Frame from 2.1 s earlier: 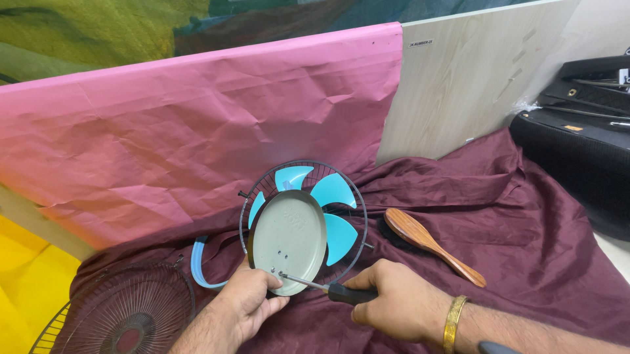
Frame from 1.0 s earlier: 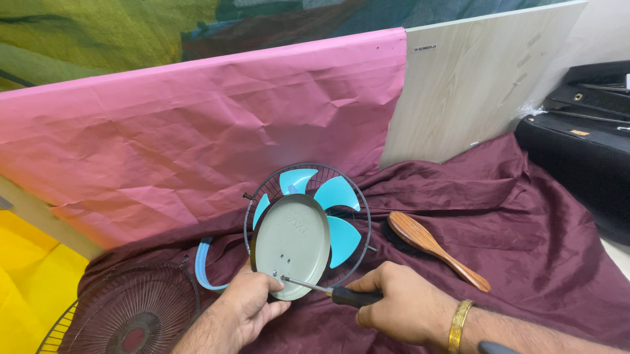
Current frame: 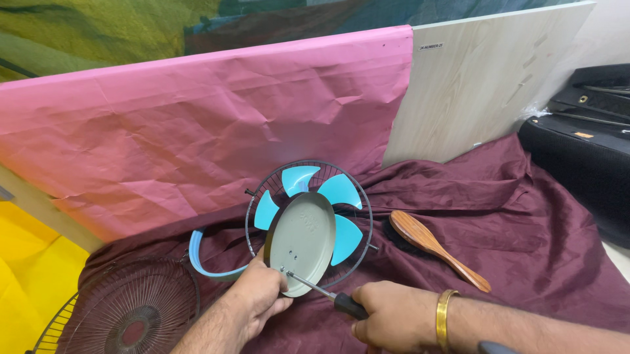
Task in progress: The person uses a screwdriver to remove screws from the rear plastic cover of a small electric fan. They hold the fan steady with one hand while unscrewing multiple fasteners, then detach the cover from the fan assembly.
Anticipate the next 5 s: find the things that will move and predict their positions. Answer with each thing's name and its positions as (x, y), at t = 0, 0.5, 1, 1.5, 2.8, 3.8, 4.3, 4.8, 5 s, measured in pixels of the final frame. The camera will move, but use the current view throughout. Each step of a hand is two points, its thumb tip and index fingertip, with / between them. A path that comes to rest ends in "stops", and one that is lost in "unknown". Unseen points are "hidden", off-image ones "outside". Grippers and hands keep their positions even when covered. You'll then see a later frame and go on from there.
round grey-green fan cover with blue curved bracket: (300, 244) (298, 237) (298, 230) (302, 239) (340, 263) (264, 263) (266, 263) (282, 257) (282, 259)
black-handled screwdriver: (344, 302) (343, 294) (358, 297) (360, 297) (415, 221) (354, 231) (353, 243) (365, 236) (363, 232)
left hand: (287, 283)/(282, 243) (284, 280)/(280, 231) (286, 275)/(279, 232) (293, 286)/(285, 234) (328, 296)/(306, 265) (237, 301)/(231, 293) (233, 305)/(218, 283) (249, 290)/(241, 254) (254, 288)/(248, 258)
right hand: (358, 331)/(364, 329) (382, 329)/(370, 300) (358, 303)/(372, 321) (368, 314)/(376, 314) (386, 247)/(401, 238) (320, 261)/(340, 250) (318, 264)/(334, 253) (332, 254)/(344, 247) (333, 251)/(346, 247)

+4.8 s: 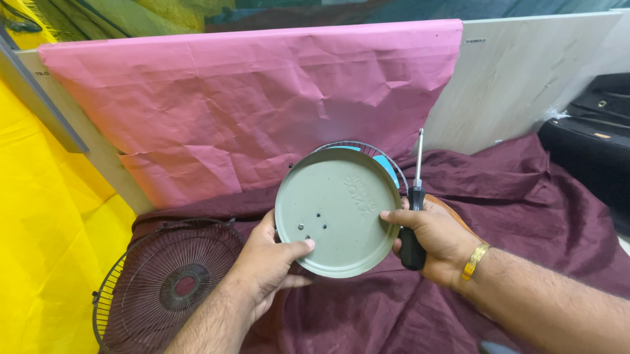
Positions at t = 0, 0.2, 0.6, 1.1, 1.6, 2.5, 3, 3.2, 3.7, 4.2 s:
round grey-green fan cover with blue curved bracket: (338, 212) (337, 215) (330, 196) (339, 192) (332, 187) (334, 188) (338, 200) (339, 211) (335, 215) (333, 224)
black-handled screwdriver: (416, 200) (414, 196) (423, 202) (421, 252) (400, 248) (390, 233) (390, 236) (390, 236) (384, 228) (365, 225)
left hand: (311, 237)/(298, 208) (314, 236)/(304, 213) (314, 219)/(301, 193) (328, 215)/(313, 193) (310, 212)/(303, 183) (314, 211)/(306, 182) (316, 215)/(313, 188) (315, 219)/(316, 195) (313, 226)/(312, 202) (304, 202)/(317, 209)
right hand: (383, 214)/(395, 209) (384, 212)/(396, 209) (412, 212)/(414, 227) (439, 280)/(432, 275) (421, 263)/(398, 247) (404, 243)/(387, 231) (408, 247)/(394, 234) (402, 247)/(396, 235) (397, 241)/(380, 222) (374, 205)/(377, 207)

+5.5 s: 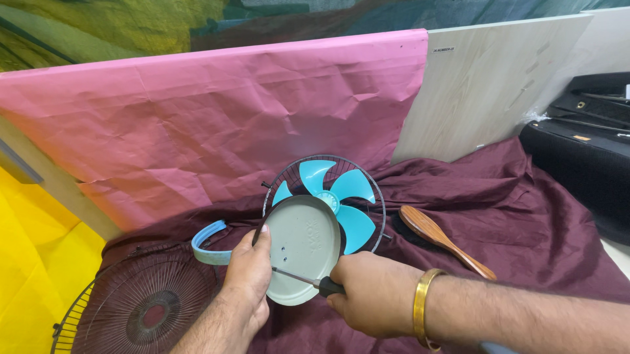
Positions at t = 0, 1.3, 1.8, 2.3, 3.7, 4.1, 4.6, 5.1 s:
black-handled screwdriver: (328, 286) (317, 282) (334, 292) (321, 288) (334, 292) (334, 281) (334, 304) (331, 298)
right hand: (319, 300)/(332, 297) (355, 307)/(328, 262) (327, 296)/(336, 308) (350, 312)/(347, 308) (341, 298)/(311, 283) (350, 293)/(327, 268) (350, 322)/(332, 304) (331, 306)/(344, 324)

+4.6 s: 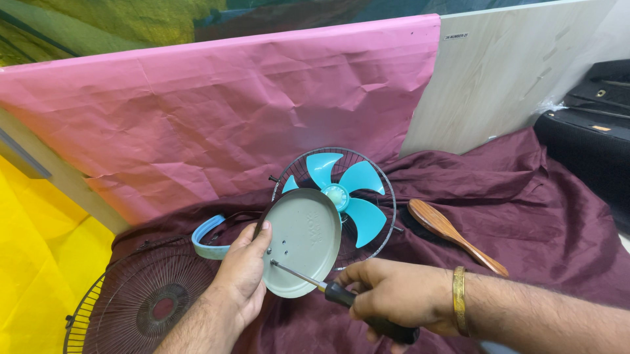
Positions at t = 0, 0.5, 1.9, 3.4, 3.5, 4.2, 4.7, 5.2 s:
round grey-green fan cover with blue curved bracket: (299, 243) (300, 243) (301, 246) (306, 248) (305, 247) (307, 253) (297, 264) (310, 290)
black-handled screwdriver: (340, 295) (336, 290) (339, 288) (338, 290) (336, 289) (342, 288) (374, 266) (360, 241)
left hand: (266, 224)/(281, 222) (266, 224)/(282, 222) (267, 221)/(281, 225) (279, 227)/(290, 231) (280, 224)/(291, 231) (283, 230)/(293, 239) (278, 269)/(277, 249) (270, 319)/(299, 284)
right hand: (356, 314)/(338, 296) (336, 298)/(350, 315) (330, 285)/(355, 310) (366, 312)/(365, 301) (367, 313)/(367, 302) (350, 296)/(361, 308) (370, 293)/(378, 274) (335, 261)/(344, 258)

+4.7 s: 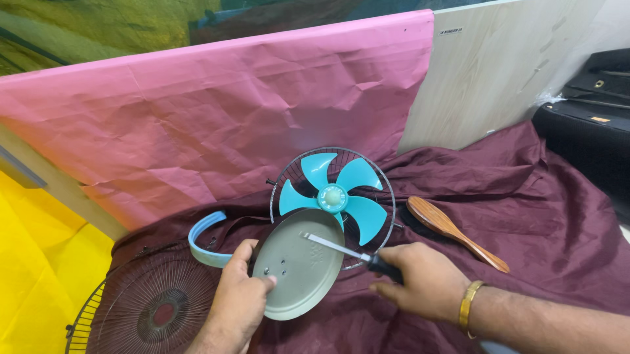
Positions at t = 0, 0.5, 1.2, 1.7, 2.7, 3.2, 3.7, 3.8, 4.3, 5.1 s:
round grey-green fan cover with blue curved bracket: (297, 264) (312, 290) (324, 319) (325, 324) (334, 302) (329, 299) stops
black-handled screwdriver: (376, 264) (361, 239) (390, 262) (368, 260) outside (359, 350) stops
left hand: (278, 269)/(277, 249) (272, 320)/(301, 284) (281, 338)/(276, 328) (286, 339)/(280, 328) (305, 307)/(303, 289) (299, 299)/(295, 285) (296, 300)/(296, 269) (296, 301)/(296, 269) (295, 300)/(294, 268) (291, 302)/(294, 269)
right hand: (373, 291)/(379, 272) (337, 260)/(346, 257) (370, 274)/(371, 279) (354, 281)/(345, 276) outside outside outside outside outside outside

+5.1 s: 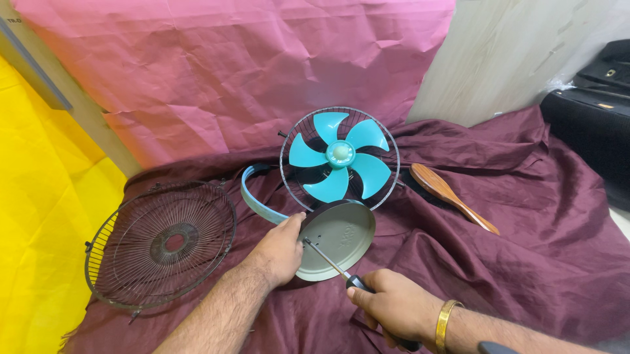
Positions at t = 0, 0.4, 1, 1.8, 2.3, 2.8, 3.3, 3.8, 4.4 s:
black-handled screwdriver: (356, 284) (352, 284) (360, 288) (371, 287) (362, 288) (366, 289) (362, 283) (365, 289) (361, 292)
left hand: (297, 241)/(301, 213) (296, 247)/(302, 214) (298, 247)/(307, 218) (304, 248)/(311, 216) stops
right hand: (351, 291)/(364, 312) (345, 293)/(364, 302) (362, 295)/(358, 296) (370, 289)/(371, 309) (360, 299)/(369, 312) (368, 300)/(365, 309) (367, 299)/(370, 279) (368, 292)/(363, 307) (358, 298)/(361, 309)

